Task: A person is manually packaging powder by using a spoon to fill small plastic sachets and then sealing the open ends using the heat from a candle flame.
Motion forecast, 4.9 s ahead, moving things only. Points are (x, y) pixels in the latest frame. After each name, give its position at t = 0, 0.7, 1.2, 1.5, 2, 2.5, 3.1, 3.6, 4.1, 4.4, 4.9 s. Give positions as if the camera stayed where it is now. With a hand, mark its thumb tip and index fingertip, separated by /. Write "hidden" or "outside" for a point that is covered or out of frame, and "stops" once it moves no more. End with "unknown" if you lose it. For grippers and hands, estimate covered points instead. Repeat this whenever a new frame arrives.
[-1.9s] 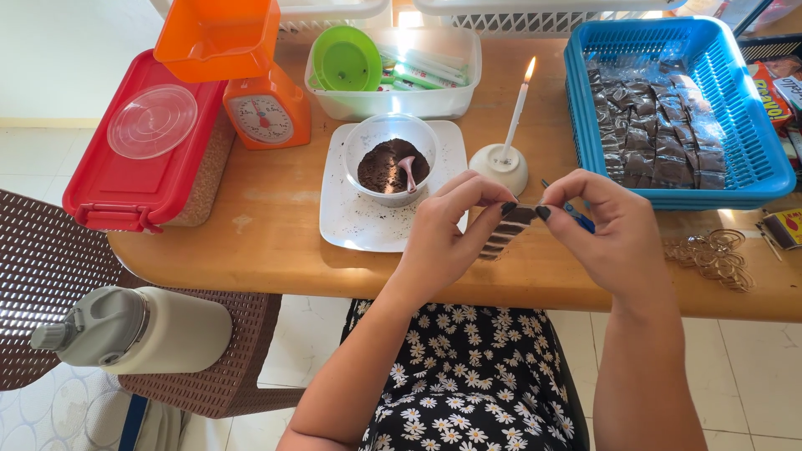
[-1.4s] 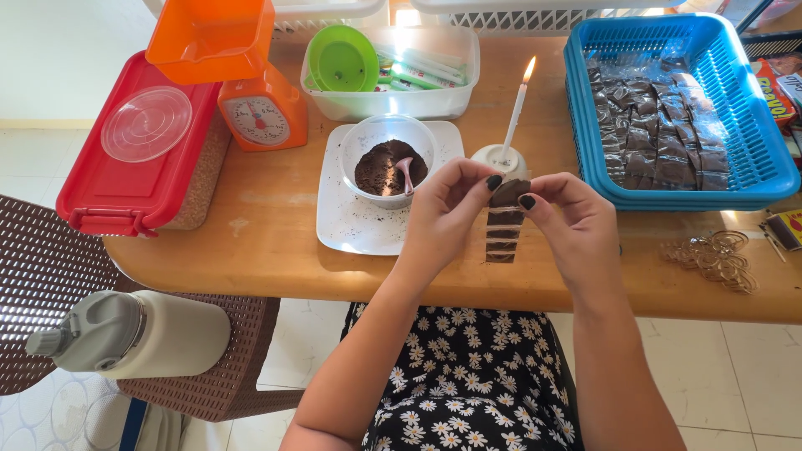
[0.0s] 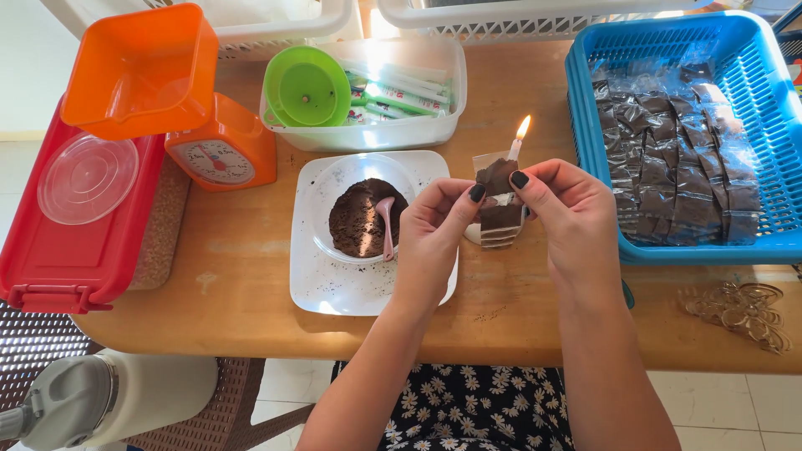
strip of powder-filled plastic sachets: (499, 200) (498, 198) (505, 197) (510, 198) (522, 196) (535, 195) (543, 195) (524, 194) (498, 196) (491, 201) (486, 247)
left hand: (484, 189)/(488, 186) (478, 184)/(485, 182) (486, 184)/(492, 182) (491, 184)/(497, 180) (502, 182)/(507, 177) (518, 180)/(523, 178) (527, 178)/(532, 177) (507, 178)/(513, 174) (478, 181)/(485, 178) (472, 192)/(478, 185) (471, 243)/(472, 206)
right hand: (519, 175)/(514, 180) (517, 172)/(512, 177) (526, 170)/(521, 178) (533, 171)/(527, 176) (545, 171)/(539, 177) (560, 169)/(553, 176) (570, 168)/(561, 174) (551, 164)/(543, 172) (523, 167)/(518, 173) (516, 178)/(508, 177) (512, 240)/(507, 218)

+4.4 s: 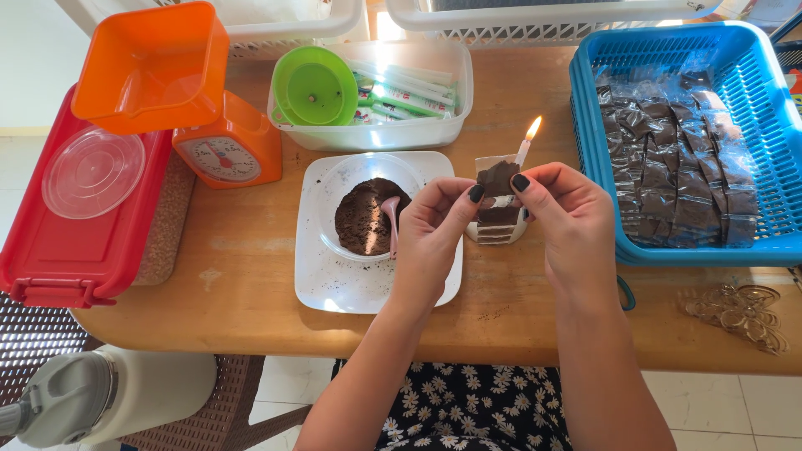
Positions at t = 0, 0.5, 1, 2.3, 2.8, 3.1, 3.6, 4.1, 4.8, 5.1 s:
strip of powder-filled plastic sachets: (497, 200) (493, 245) (506, 320) (548, 303) (601, 290) (768, 177) hidden hidden hidden hidden
left hand: (480, 191)/(486, 184) (479, 241)/(480, 205) (485, 306)/(488, 261) (514, 342)/(523, 336) (512, 360)/(527, 357) (465, 333)/(483, 322) (452, 331)/(469, 318) (445, 342)/(465, 322) (378, 110)/(382, 108) (373, 97)/(370, 102)
right hand: (522, 178)/(515, 177) (520, 238)/(515, 217) (570, 275)/(555, 238) (608, 230)/(605, 227) (701, 185)/(710, 188) outside (763, 25)/(770, 22) (503, 278)/(490, 272) (458, 278)/(466, 266) (454, 278)/(463, 266)

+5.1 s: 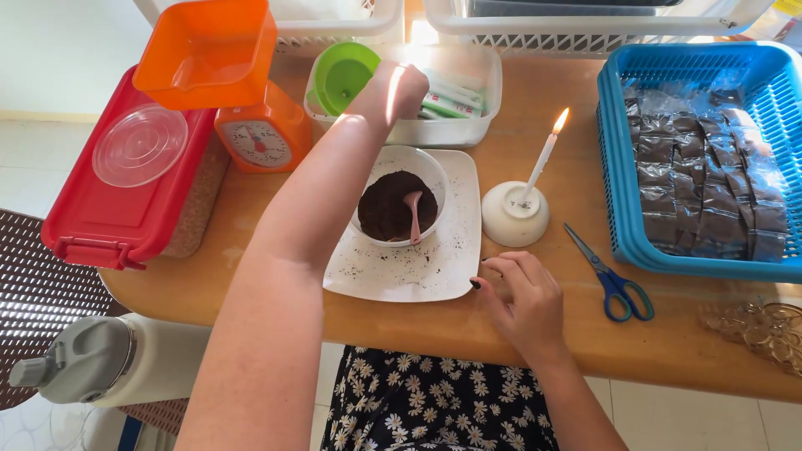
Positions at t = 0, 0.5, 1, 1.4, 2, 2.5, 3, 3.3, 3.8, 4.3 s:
empty clear plastic sleeve: hidden hidden (442, 124) (466, 327) (479, 345) (470, 390) (462, 400) (472, 396) (481, 385) (473, 384)
left hand: (406, 102)/(403, 106) (400, 95)/(402, 102) (405, 107)/(430, 113) (441, 314)/(455, 331) (460, 340)/(456, 369) (455, 344)/(463, 313) (446, 316)/(431, 339) (448, 318)/(449, 335) (451, 324)/(456, 305) (451, 320)/(453, 334)
right hand: (476, 277)/(486, 267) (479, 277)/(489, 268) (481, 281)/(487, 276) (493, 298)/(493, 285) (471, 322)/(458, 319) (460, 332)/(450, 359) (452, 349)/(439, 371) (468, 338)/(451, 362) (481, 329)/(465, 351) (475, 339)/(461, 359)

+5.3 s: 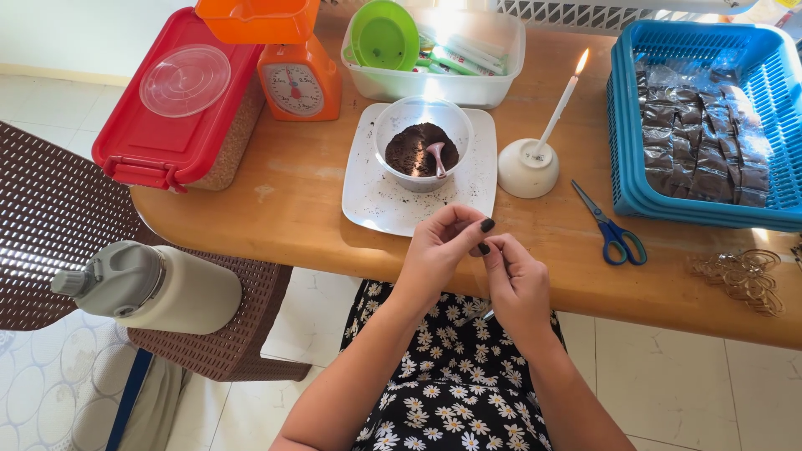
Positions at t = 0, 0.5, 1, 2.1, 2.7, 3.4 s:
empty clear plastic sleeve: (484, 278) (481, 278) (479, 276) (474, 258) (453, 259) (452, 263)
left hand: (488, 222)/(490, 221) (482, 226)/(487, 224) (486, 227)/(486, 211) (471, 212)/(480, 210) (463, 204)/(466, 203) (453, 217)/(466, 213)
right hand: (490, 242)/(472, 256) (491, 240)/(472, 256) (488, 247)/(472, 260) (485, 231)/(469, 242) (462, 251)/(449, 259) (460, 248)/(450, 257)

